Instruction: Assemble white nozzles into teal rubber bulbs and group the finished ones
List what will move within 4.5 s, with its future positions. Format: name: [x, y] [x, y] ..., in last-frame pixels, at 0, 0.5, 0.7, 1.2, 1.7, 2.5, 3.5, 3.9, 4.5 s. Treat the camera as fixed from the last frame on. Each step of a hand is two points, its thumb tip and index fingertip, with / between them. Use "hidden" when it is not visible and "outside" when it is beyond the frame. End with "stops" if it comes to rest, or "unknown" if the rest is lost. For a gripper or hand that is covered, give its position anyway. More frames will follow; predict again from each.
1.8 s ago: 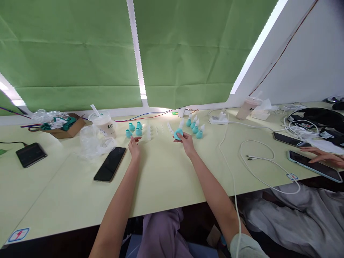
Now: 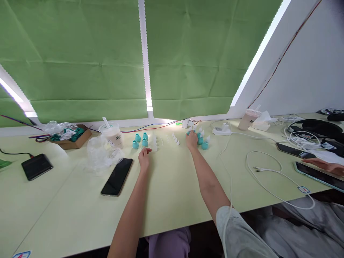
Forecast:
white plastic nozzle: [178, 143] [178, 143] [178, 143] [177, 143] [176, 144] [163, 151] [161, 151] [170, 157] [171, 155]
left hand: [144, 148]/[151, 151] [147, 146]/[153, 151] [146, 147]/[152, 151] [148, 150]/[151, 152] [151, 152]/[154, 154] [161, 155]/[165, 153] [162, 155]/[160, 151] [171, 161]/[170, 156] [174, 159]/[172, 155]
right hand: [187, 135]/[190, 132] [187, 134]/[192, 130] [183, 137]/[186, 135] [180, 149]/[179, 141] [178, 147]/[175, 144] [164, 155]/[164, 149] [164, 143]/[163, 143] [172, 154]/[171, 155] [174, 156]/[172, 155]

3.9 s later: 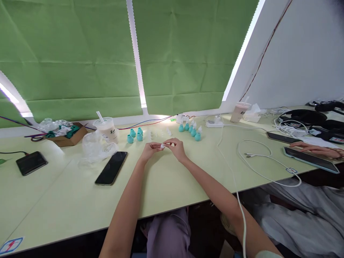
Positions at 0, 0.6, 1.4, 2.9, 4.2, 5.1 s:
right hand: [164, 143]/[163, 144] [166, 144]/[164, 144] [169, 143]/[167, 142] [169, 145]/[168, 144] [169, 146]/[169, 146] [169, 143]/[168, 143]

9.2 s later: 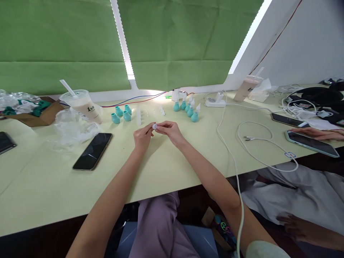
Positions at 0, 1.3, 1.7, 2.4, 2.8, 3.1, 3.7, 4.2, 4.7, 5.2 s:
white plastic nozzle: [155, 127] [155, 127] [156, 131] [170, 127] stops
left hand: [151, 127]/[155, 124] [152, 129]/[154, 129] [153, 132]/[154, 132] [136, 126]/[133, 117] [137, 128]/[139, 125] [137, 128]/[139, 124] [140, 127]/[143, 124] [139, 129]/[143, 126] [141, 128]/[145, 125] [143, 126]/[144, 124]
right hand: [158, 128]/[157, 126] [155, 128]/[155, 126] [157, 133]/[154, 130] [170, 127]/[170, 125] [170, 127]/[170, 124] [167, 127]/[169, 123] [167, 125]/[167, 123] [166, 126]/[164, 125] [157, 121]/[152, 121] [155, 117]/[153, 118]

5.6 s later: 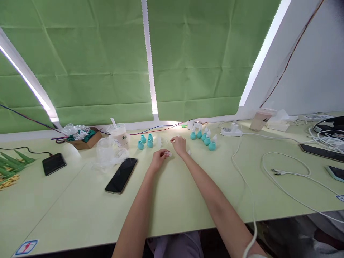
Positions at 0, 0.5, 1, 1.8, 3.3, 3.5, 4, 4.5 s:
translucent nozzle cap: [167, 153] [174, 157] [174, 156] [175, 155] [179, 154] stops
left hand: [168, 153]/[170, 152] [175, 160]/[176, 156] [178, 158]/[175, 155] [177, 154]/[178, 153] [179, 154]/[179, 150] stops
right hand: [172, 140]/[171, 142] [178, 154]/[176, 154] [178, 154]/[175, 153] [178, 154]/[174, 151] [179, 152]/[179, 150] stops

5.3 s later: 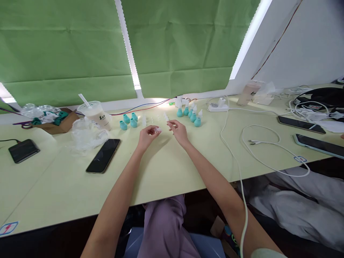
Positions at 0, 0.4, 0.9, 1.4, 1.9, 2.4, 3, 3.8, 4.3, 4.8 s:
white plastic nozzle: hidden [174, 131] [163, 132] [165, 136] [165, 138] [164, 134] [164, 132] stops
translucent nozzle cap: [159, 130] [157, 131] [159, 133] [162, 137] [162, 139] [161, 134] [160, 132] stops
left hand: [161, 131]/[159, 129] [159, 132]/[158, 130] [162, 136]/[161, 134] [163, 139]/[162, 142] [164, 141]/[162, 143] [161, 136]/[161, 134] [160, 136]/[160, 129] [138, 131]/[132, 124] [133, 127]/[128, 119] [133, 120]/[131, 119]
right hand: [169, 123]/[167, 123] [173, 131]/[171, 130] [164, 132]/[162, 130] [166, 136]/[164, 135] [167, 139]/[164, 137] [161, 137]/[161, 132] [162, 135]/[162, 132] stops

